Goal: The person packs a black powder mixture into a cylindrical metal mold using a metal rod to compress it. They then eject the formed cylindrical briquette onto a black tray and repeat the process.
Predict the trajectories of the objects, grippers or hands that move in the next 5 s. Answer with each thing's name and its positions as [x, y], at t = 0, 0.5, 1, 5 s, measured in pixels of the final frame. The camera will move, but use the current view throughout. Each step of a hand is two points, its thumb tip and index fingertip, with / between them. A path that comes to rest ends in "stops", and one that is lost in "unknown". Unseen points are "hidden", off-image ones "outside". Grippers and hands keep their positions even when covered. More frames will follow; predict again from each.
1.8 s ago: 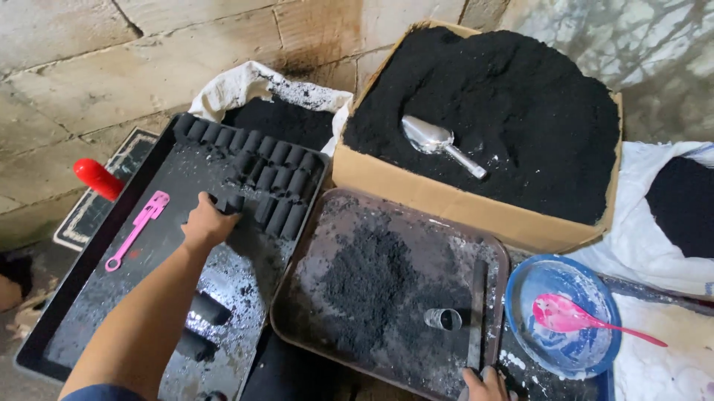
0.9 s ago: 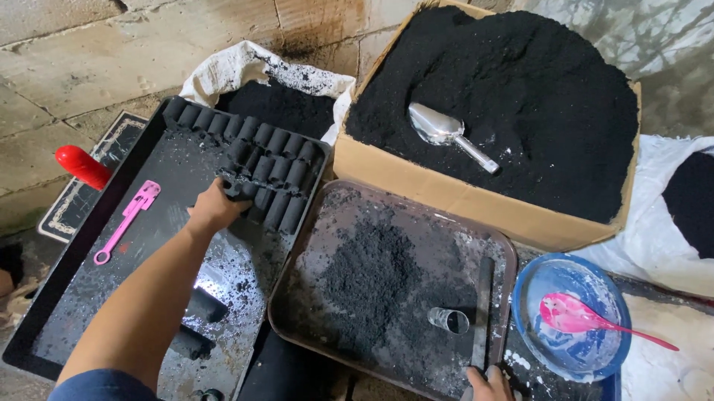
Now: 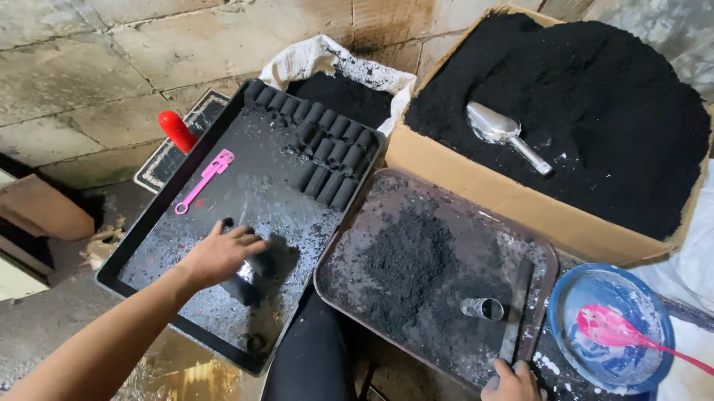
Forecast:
black cylindrical briquette: [260, 260] [265, 255] [264, 257] [291, 169]
left hand: [241, 258]/[271, 246] [244, 266]/[279, 256] [244, 261]/[277, 250] [216, 298]/[235, 270]

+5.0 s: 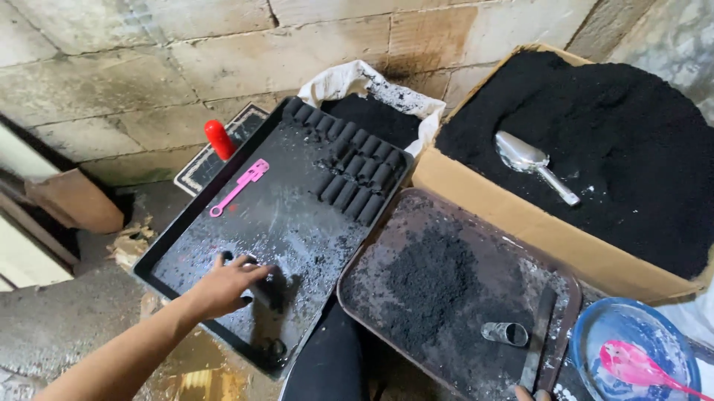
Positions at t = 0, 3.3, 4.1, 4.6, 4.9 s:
black cylindrical briquette: [263, 292] [311, 172] stops
left hand: [247, 303]/[267, 277] [317, 174]/[300, 159] [308, 179]/[298, 163] [319, 258]/[322, 233] [424, 331]/[421, 301]

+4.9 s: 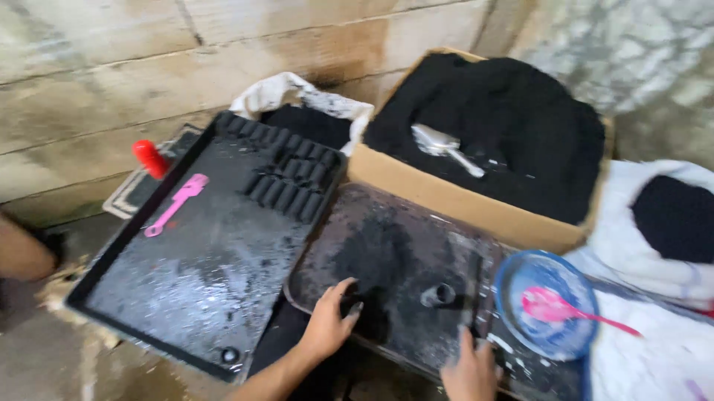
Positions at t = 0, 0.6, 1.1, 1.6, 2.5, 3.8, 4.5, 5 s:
cylindrical metal mold: [437, 296] [436, 296] [418, 278] [329, 266] [271, 263] stops
long dark metal rod: [471, 301] [469, 307] [479, 314] [447, 325] [338, 323] [327, 316] stops
left hand: [361, 307]/[356, 280] [444, 311]/[432, 280] [429, 289]/[422, 275] [329, 264]/[342, 265] [270, 257]/[283, 263] [265, 258]/[278, 266] stops
right hand: [450, 362]/[462, 328] [452, 358]/[468, 354] [477, 361]/[482, 361] [447, 365]/[459, 362] [354, 360]/[368, 351] [342, 345]/[356, 335] stops

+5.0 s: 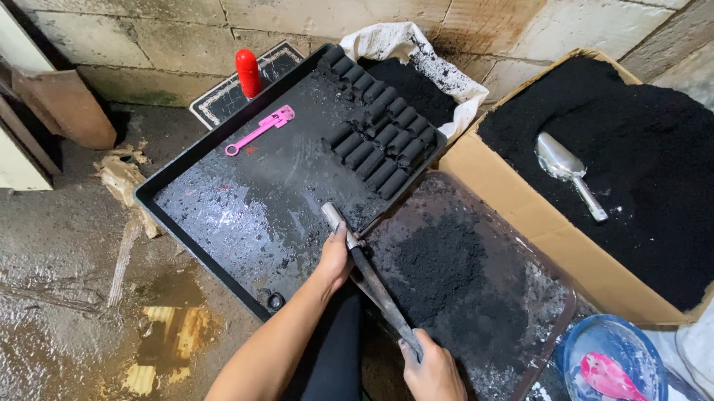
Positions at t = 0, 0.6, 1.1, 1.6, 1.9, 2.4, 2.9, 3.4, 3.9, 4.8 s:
long dark metal rod: [385, 302] [382, 299] [379, 298] [376, 296] [375, 291] [372, 286] [369, 282] [368, 280] [366, 278] [361, 273]
right hand: [401, 343]/[414, 332] [398, 340]/[410, 331] [394, 338]/[397, 339] [391, 333]/[401, 328] [389, 330]/[397, 326] [385, 328]/[391, 329] [381, 323]/[385, 328] [381, 322]/[386, 326] [379, 317]/[387, 317] [375, 311]/[378, 317]

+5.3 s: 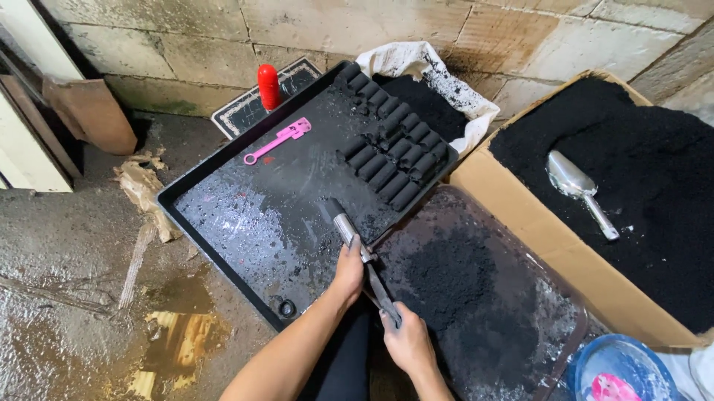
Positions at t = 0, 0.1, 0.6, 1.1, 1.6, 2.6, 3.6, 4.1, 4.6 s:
cylindrical metal mold: [351, 236] [352, 236] [365, 250] [378, 265] [439, 284] [512, 296] [527, 364] [541, 381] outside
long dark metal rod: [374, 277] [373, 275] [386, 289] [401, 307] [462, 343] [601, 381] [581, 365] [587, 363] [587, 363]
left hand: [356, 236]/[362, 247] [356, 235]/[363, 245] [369, 248]/[377, 259] [383, 262]/[391, 269] [447, 284]/[453, 284] [529, 318]/[524, 297] [531, 383]/[532, 357] [554, 396]/[561, 370] outside
right hand: [383, 313]/[385, 317] [384, 313]/[385, 314] [386, 302]/[386, 309] [397, 314]/[396, 320] [457, 361]/[453, 359] outside outside/[561, 398] [539, 396]/[545, 378] [535, 396]/[554, 398]

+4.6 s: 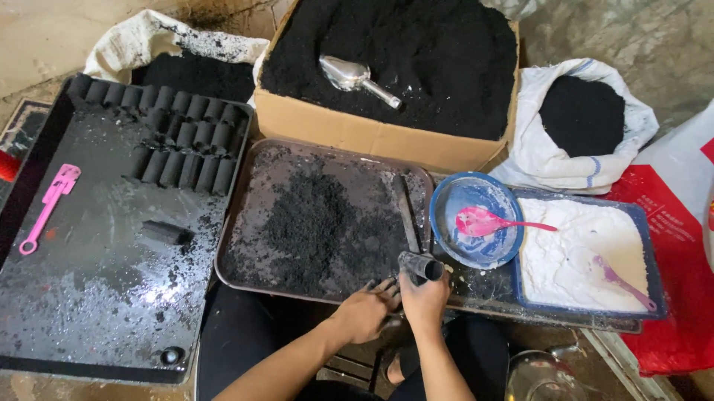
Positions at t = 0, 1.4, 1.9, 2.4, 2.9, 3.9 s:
cylindrical metal mold: [421, 266] [413, 252] [399, 255] [392, 258] stops
left hand: [399, 323]/[404, 292] [339, 277]/[340, 235] [320, 256]/[287, 206] [299, 279]/[283, 206] [301, 250]/[308, 185] [286, 226]/[289, 187]
right hand: [406, 271]/[421, 262] [396, 262]/[413, 264] [390, 273]/[415, 266] [328, 287]/[347, 241] [312, 239]/[314, 196] [315, 214]/[300, 191]

